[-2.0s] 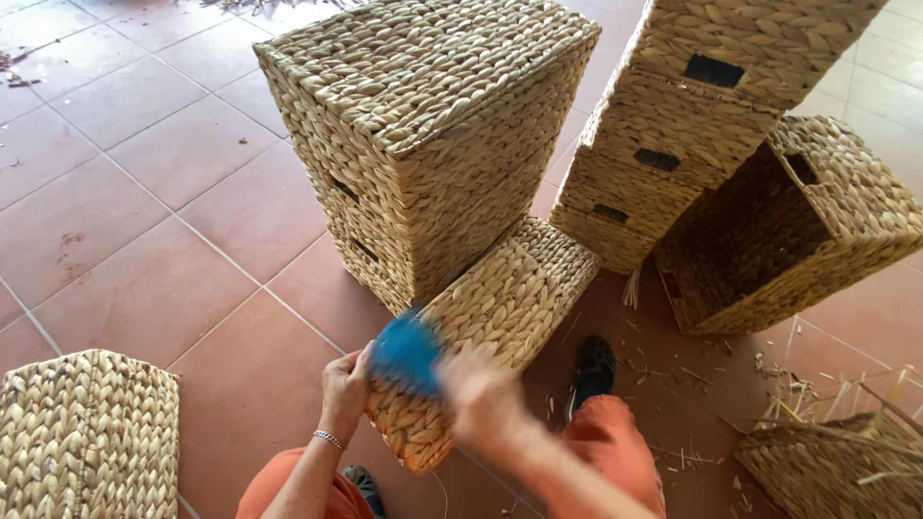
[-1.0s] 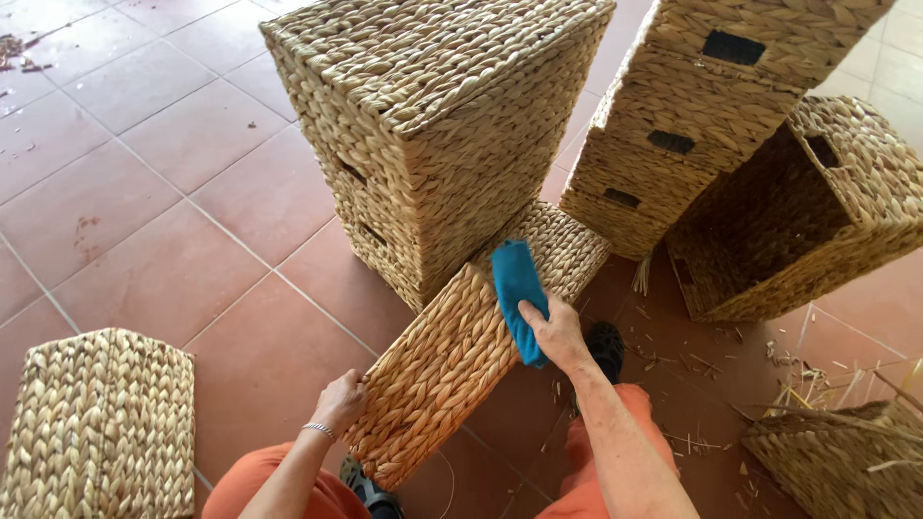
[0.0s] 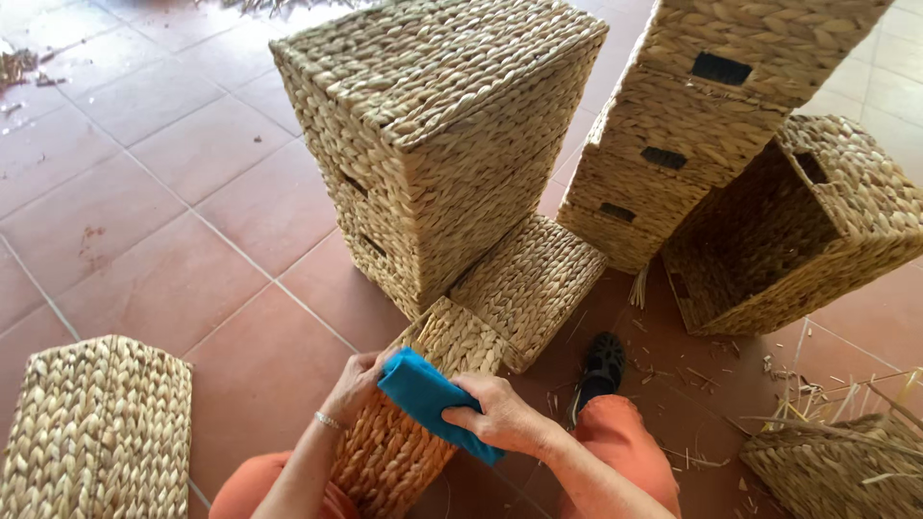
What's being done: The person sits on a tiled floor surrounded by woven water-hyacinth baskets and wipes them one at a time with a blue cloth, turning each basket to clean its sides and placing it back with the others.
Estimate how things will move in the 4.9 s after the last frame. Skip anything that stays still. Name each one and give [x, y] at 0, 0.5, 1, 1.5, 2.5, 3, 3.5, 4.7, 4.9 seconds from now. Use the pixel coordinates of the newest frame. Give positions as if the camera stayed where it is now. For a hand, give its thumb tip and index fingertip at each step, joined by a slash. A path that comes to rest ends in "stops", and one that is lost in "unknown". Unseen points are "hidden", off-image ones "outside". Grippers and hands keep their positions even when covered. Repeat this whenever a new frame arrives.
blue cloth: [428, 396] [502, 302] [459, 334] [462, 361] [446, 369] [412, 415] [405, 415] [406, 421] [452, 329]
small woven basket: [411, 415] [459, 391] [449, 404] [442, 401] [445, 383] [448, 364] [445, 363] [445, 363] [441, 381]
left hand: [390, 356]/[401, 370] [408, 383]/[420, 395] [397, 382]/[401, 397] [386, 384]/[396, 396] [392, 363]/[401, 380] [388, 359]/[400, 379] [381, 356]/[390, 383] [386, 358]/[392, 372] [390, 357]/[394, 375]
right hand: [446, 418]/[445, 398] [509, 329]/[520, 303] [484, 363]/[483, 332] [471, 407]/[472, 368] [489, 388]/[461, 362] [459, 415]/[424, 404] [450, 431]/[416, 408] [451, 430]/[419, 410] [479, 362]/[468, 326]

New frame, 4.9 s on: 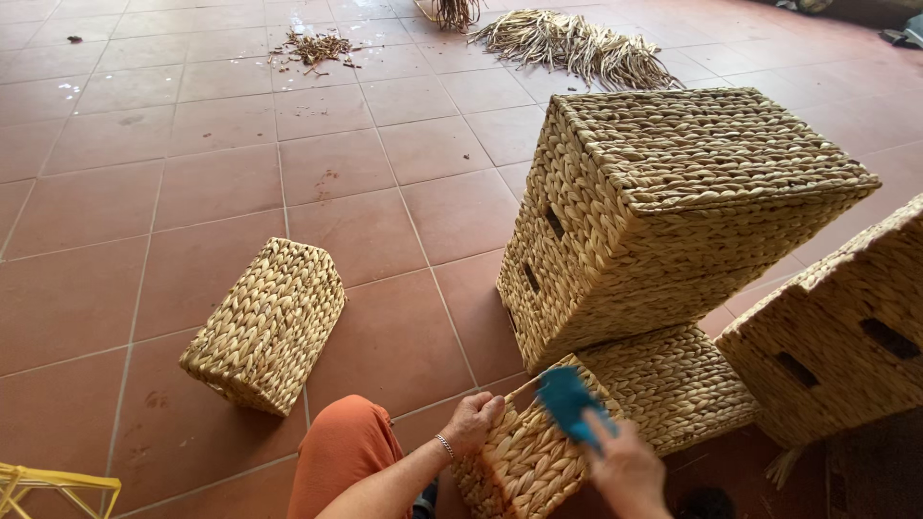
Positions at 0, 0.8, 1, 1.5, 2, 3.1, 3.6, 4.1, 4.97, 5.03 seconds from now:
blue cloth: [573, 404] [606, 393] [502, 454] [553, 412] [608, 387] [531, 431] [507, 459] [625, 395] outside outside
left hand: [506, 396]/[501, 413] [507, 396]/[506, 421] [504, 392]/[509, 414] [502, 402]/[502, 425] [500, 401]/[492, 430] [501, 405]/[503, 420] [500, 404]/[507, 424] [512, 407]/[509, 410] [417, 409]/[439, 427] [425, 412]/[450, 423]
right hand: [586, 450]/[590, 409] [601, 442]/[613, 407] [528, 497]/[517, 449] [568, 466]/[565, 424] [605, 426]/[622, 396] [556, 478]/[548, 439] [523, 514]/[520, 465] [624, 429]/[642, 405] outside outside

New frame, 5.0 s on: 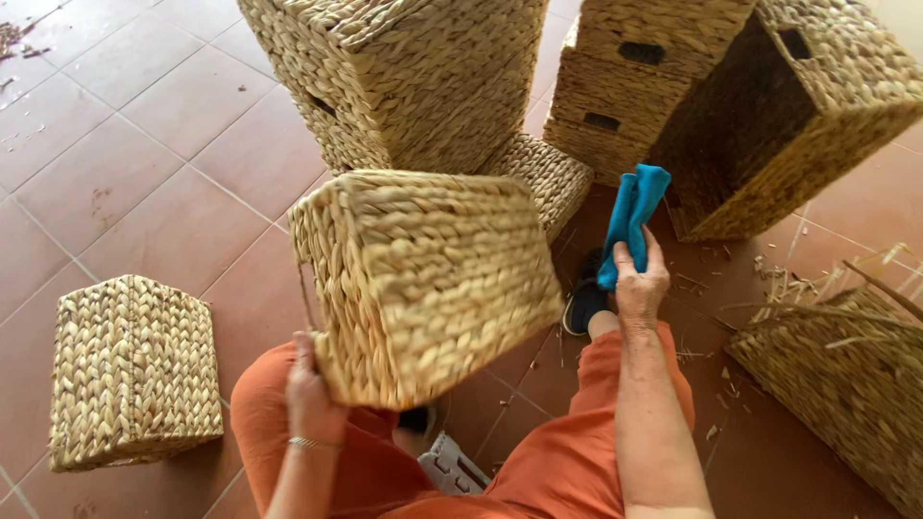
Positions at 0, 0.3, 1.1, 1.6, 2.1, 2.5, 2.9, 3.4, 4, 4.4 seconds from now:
blue cloth: [633, 216] [609, 243] [555, 266] [504, 262] [443, 287] [432, 282] [492, 228] [386, 336] [420, 307] [551, 230]
small woven basket: [425, 285] [448, 282] [457, 301] [453, 314] [449, 318] [449, 319] [445, 319] [454, 305] [449, 307] [439, 302]
left hand: [300, 336]/[332, 330] [358, 326]/[387, 310] [387, 365]/[415, 357] [389, 385]/[420, 369] [378, 384]/[401, 373] [380, 386]/[404, 374] [381, 389]/[405, 376] [378, 390]/[403, 378] [383, 391]/[407, 377] [383, 383]/[405, 369]
right hand: [619, 243]/[640, 224] [600, 267]/[621, 246] [553, 290]/[563, 265] [523, 290]/[520, 274] [477, 318]/[463, 298] [466, 311]/[460, 294] [505, 256]/[502, 248] [441, 359]/[422, 331] [470, 345]/[449, 305] [542, 256]/[561, 229]

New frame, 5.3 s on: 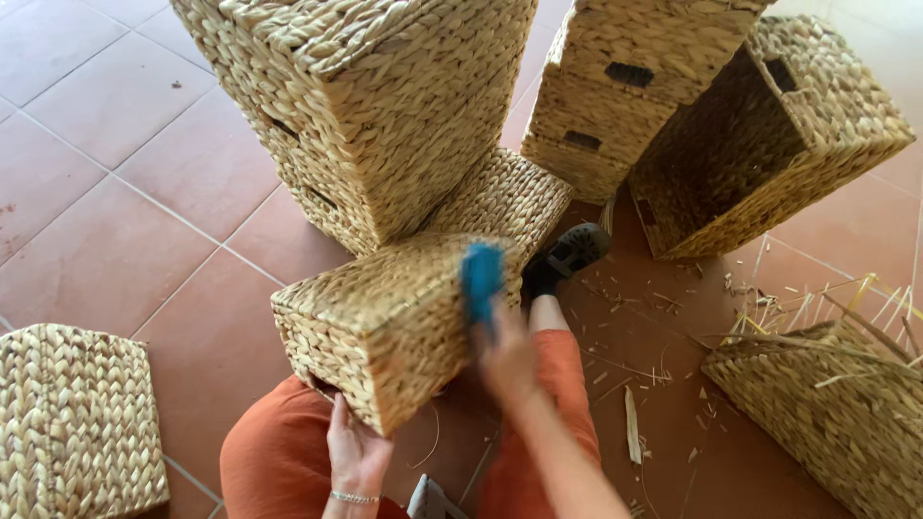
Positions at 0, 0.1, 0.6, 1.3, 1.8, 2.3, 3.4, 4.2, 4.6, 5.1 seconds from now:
blue cloth: [482, 285] [429, 329] [518, 295] [519, 298] [501, 299] [433, 319] [488, 297] [453, 288] [501, 262] [514, 257]
small woven basket: [394, 329] [392, 327] [396, 323] [392, 317] [389, 316] [389, 317] [397, 327] [406, 352] [458, 327] [474, 316]
small woven basket: [75, 425] [75, 425] [75, 425] [75, 425] [75, 425] [75, 425] [75, 425] [75, 425] [75, 425] [56, 426]
left hand: [340, 397]/[358, 373] [340, 393]/[359, 369] [341, 389]/[361, 368] [333, 380]/[352, 359] [330, 379]/[349, 356] [339, 377]/[362, 355] [353, 396]/[373, 382] [390, 442]/[384, 420] [159, 451]/[111, 453] [103, 478]/[34, 487]
right hand: [479, 325]/[495, 291] [437, 380]/[449, 341] [505, 313]/[527, 291] [505, 316]/[526, 295] [493, 325]/[515, 298] [452, 366]/[459, 329] [496, 321]/[499, 297] [468, 309]/[469, 282] [505, 277]/[511, 259] [510, 274]/[518, 249]

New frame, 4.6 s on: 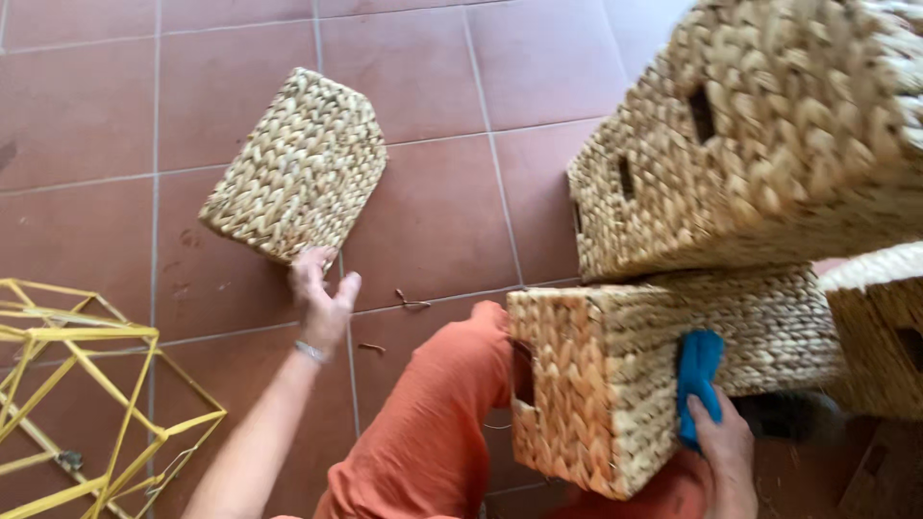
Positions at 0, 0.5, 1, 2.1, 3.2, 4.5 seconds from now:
blue cloth: [698, 378] [718, 390] [718, 384] [596, 375] [673, 392] [703, 380]
small woven basket: [598, 382] [623, 390] [627, 382] [571, 375] [543, 365] [650, 371]
small woven basket: [296, 169] [299, 175] [252, 151] [279, 178] stops
left hand: [356, 275]/[332, 248] [299, 241]/[267, 210] [255, 225]/[238, 197] [481, 386]/[482, 363] [467, 339]/[485, 332] [529, 361]/[542, 329]
right hand: [690, 395]/[708, 383] [701, 400]/[728, 386] [698, 384]/[725, 370] [607, 441]/[624, 407] [667, 399]/[673, 390] [709, 444]/[717, 412]

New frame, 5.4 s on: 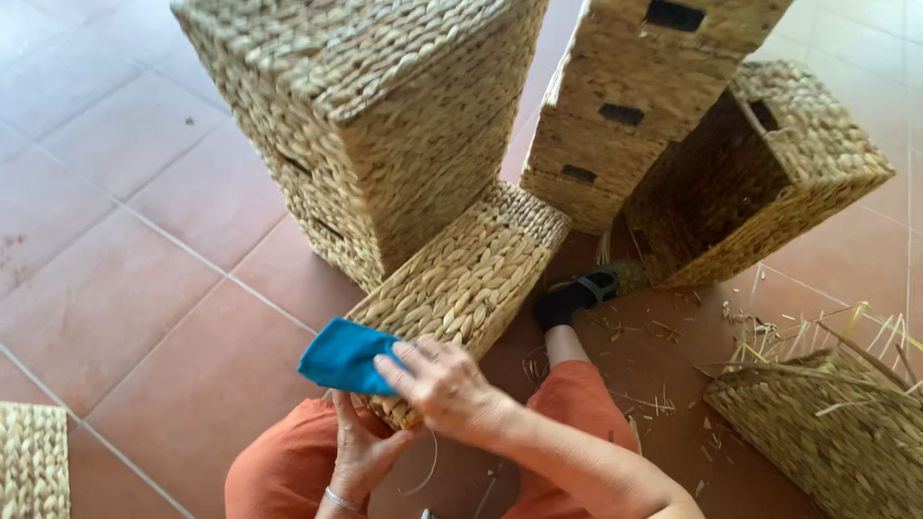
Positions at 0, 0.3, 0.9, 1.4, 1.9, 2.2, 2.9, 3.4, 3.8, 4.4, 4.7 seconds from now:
blue cloth: [353, 358] [499, 217] [471, 228] [346, 374] [409, 285] [383, 309] [542, 236] [550, 296] [423, 434] [470, 341] outside
small woven basket: [440, 303] [430, 318] [428, 313] [444, 296] [438, 302] [445, 304] [439, 316] [478, 361] [461, 383] [454, 429] [455, 419]
left hand: [425, 431]/[344, 362] [429, 419]/[336, 355] [432, 413]/[342, 354] [428, 410]/[347, 355] [430, 411]/[337, 353] [428, 409]/[344, 356] [378, 421]/[344, 387] [437, 472]/[433, 423] [386, 478]/[381, 477] [387, 459]/[401, 478] [379, 464]/[393, 475]
right hand: [419, 374]/[396, 351] [519, 250]/[511, 232] [501, 254]/[494, 237] [423, 380]/[396, 362] [455, 319]/[443, 314] [444, 326]/[424, 314] [553, 251]/[551, 242] [582, 331]/[576, 297] [476, 472]/[455, 429] [503, 386]/[487, 354] outside/[435, 511]

